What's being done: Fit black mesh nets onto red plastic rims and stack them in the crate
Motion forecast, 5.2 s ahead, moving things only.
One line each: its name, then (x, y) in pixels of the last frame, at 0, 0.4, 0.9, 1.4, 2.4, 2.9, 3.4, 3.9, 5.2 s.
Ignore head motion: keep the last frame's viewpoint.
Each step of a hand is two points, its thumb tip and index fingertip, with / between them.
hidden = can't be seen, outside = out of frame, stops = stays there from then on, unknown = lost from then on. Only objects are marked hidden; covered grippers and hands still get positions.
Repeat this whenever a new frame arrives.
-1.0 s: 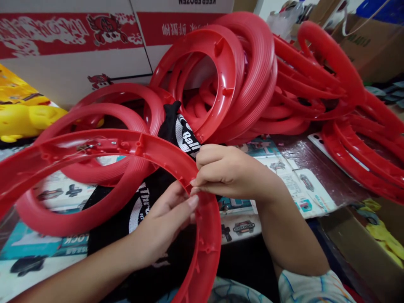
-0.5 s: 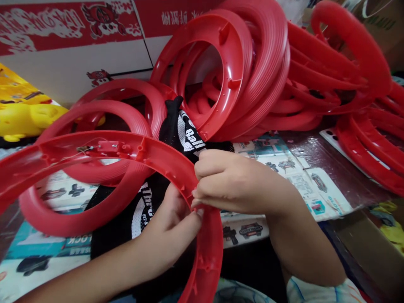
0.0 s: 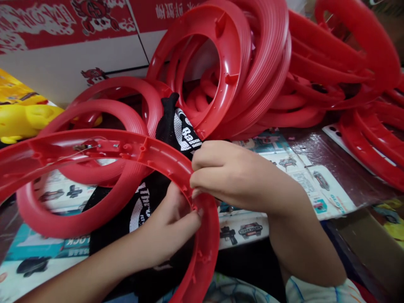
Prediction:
red plastic rim: (92, 240) (99, 243) (69, 237) (83, 245) (74, 250) (72, 254) (85, 258) (73, 260) (61, 267)
left hand: (206, 204)/(204, 182) (215, 212)/(213, 188) (202, 196)/(201, 179) (209, 224)/(217, 189) (199, 192)/(193, 176) (205, 206)/(206, 182) (204, 197)/(202, 178) (205, 208)/(202, 181) (194, 176)/(182, 169)
right hand: (194, 180)/(201, 186) (195, 178)/(197, 189) (194, 173)/(192, 181) (198, 183)/(193, 200) (191, 174)/(192, 180) (190, 176)/(186, 185) (188, 174)/(191, 180) (192, 173)/(189, 182) (188, 171)/(191, 176)

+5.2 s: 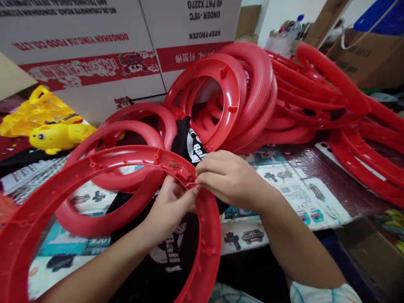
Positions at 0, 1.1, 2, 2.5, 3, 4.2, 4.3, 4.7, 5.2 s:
red plastic rim: (107, 248) (111, 250) (105, 249) outside outside (243, 270) (258, 262) (259, 240) (260, 240)
black mesh net with Throw Ball logo: (158, 236) (158, 236) (158, 236) (158, 236) (167, 240) (318, 227) (336, 220) (354, 205) outside
left hand: (202, 184)/(192, 178) (212, 195)/(203, 179) (201, 183)/(192, 171) (92, 161)/(88, 148) (150, 260)/(139, 232) (300, 289)/outside (277, 300)/(282, 299) outside outside
right hand: (198, 180)/(199, 184) (196, 183)/(199, 185) (199, 184)/(191, 187) (190, 197)/(189, 186) (201, 197)/(198, 199) (308, 223)/(304, 217) (322, 217)/(318, 209) (350, 200)/(333, 195) outside

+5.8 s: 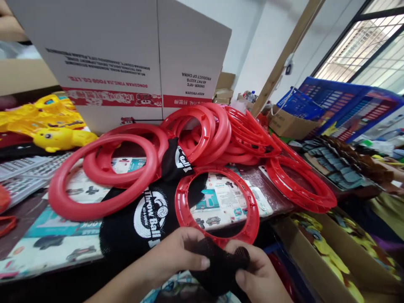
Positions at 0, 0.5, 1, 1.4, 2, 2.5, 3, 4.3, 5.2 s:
red plastic rim: (217, 208) (217, 208) (217, 208) (217, 208) (210, 216) (210, 211) (207, 215) stops
black mesh net with Throw Ball logo: (220, 265) outside outside outside (228, 248) (212, 214) (206, 202) stops
left hand: (212, 267)/(210, 252) outside unknown
right hand: (236, 273)/(229, 262) outside/(236, 286) outside outside (226, 227)/(216, 227) (210, 185)/(206, 187) (201, 174)/(207, 181) (200, 173)/(207, 181) (203, 178)/(204, 182)

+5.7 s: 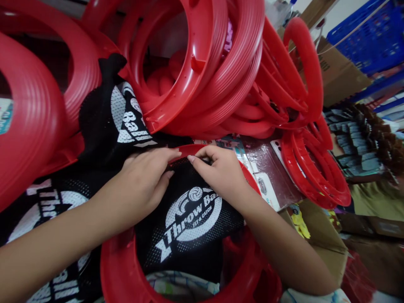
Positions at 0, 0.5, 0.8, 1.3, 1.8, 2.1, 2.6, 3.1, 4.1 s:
red plastic rim: (186, 236) (184, 236) (182, 238) (178, 242) (178, 242) (177, 243) (173, 251) (167, 255) (166, 256)
black mesh net with Throw Ball logo: (191, 219) (189, 219) (190, 219) (189, 224) (189, 221) (189, 222) (187, 226) stops
left hand: (170, 170)/(180, 158) (168, 175)/(183, 163) (164, 178)/(179, 163) (171, 181)/(189, 159) (171, 176)/(191, 164) (170, 177)/(189, 164) (175, 181)/(194, 165) (171, 188)/(192, 171) (170, 192)/(190, 173)
right hand: (191, 156)/(192, 163) (190, 154)/(194, 162) (195, 159)/(195, 165) (200, 161)/(197, 170) (201, 157)/(201, 167) (200, 160)/(202, 168) (206, 165)/(204, 171) (205, 171)/(205, 179) (216, 173)/(214, 178)

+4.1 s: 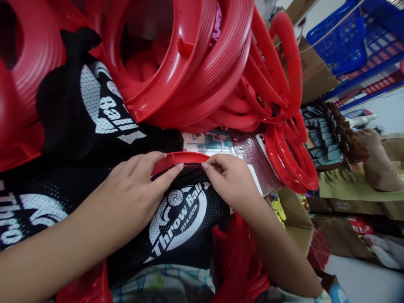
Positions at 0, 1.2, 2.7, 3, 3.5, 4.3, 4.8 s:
red plastic rim: (158, 248) (155, 251) (142, 273) (134, 271) (132, 266) (132, 270) (127, 272)
black mesh net with Throw Ball logo: (175, 219) (175, 220) (165, 237) (163, 234) (163, 232) (162, 234) (156, 238)
left hand: (160, 185)/(179, 165) (157, 184)/(177, 166) (192, 171)/(194, 164) (189, 171)/(193, 172) (190, 170)/(188, 174) (192, 148)/(194, 151) (198, 175)/(197, 175)
right hand: (206, 164)/(204, 170) (204, 164)/(205, 172) (202, 182)/(201, 187) (200, 174)/(200, 180) (200, 172)/(200, 179) (200, 182)/(203, 185) (204, 177)/(203, 186)

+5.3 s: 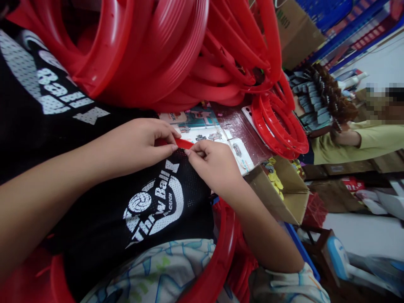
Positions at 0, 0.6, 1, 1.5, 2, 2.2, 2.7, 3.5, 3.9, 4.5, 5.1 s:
left hand: (178, 146)/(175, 154) (175, 146)/(174, 153) (174, 147)/(170, 155) (176, 145)/(172, 154) (173, 140)/(176, 148) (172, 144)/(175, 149) (163, 131)/(173, 128) (178, 148)/(177, 151) (176, 147)/(170, 152) (176, 146)/(167, 150) (173, 145)/(162, 148)
right hand: (190, 150)/(190, 159) (189, 149)/(189, 159) (187, 150)/(188, 158) (185, 151)/(180, 151) (183, 157)/(185, 162) (182, 156)/(185, 162) (184, 162)/(187, 157) (192, 155)/(191, 162) (191, 153)/(191, 159) (189, 150)/(190, 158) (186, 147)/(190, 155)

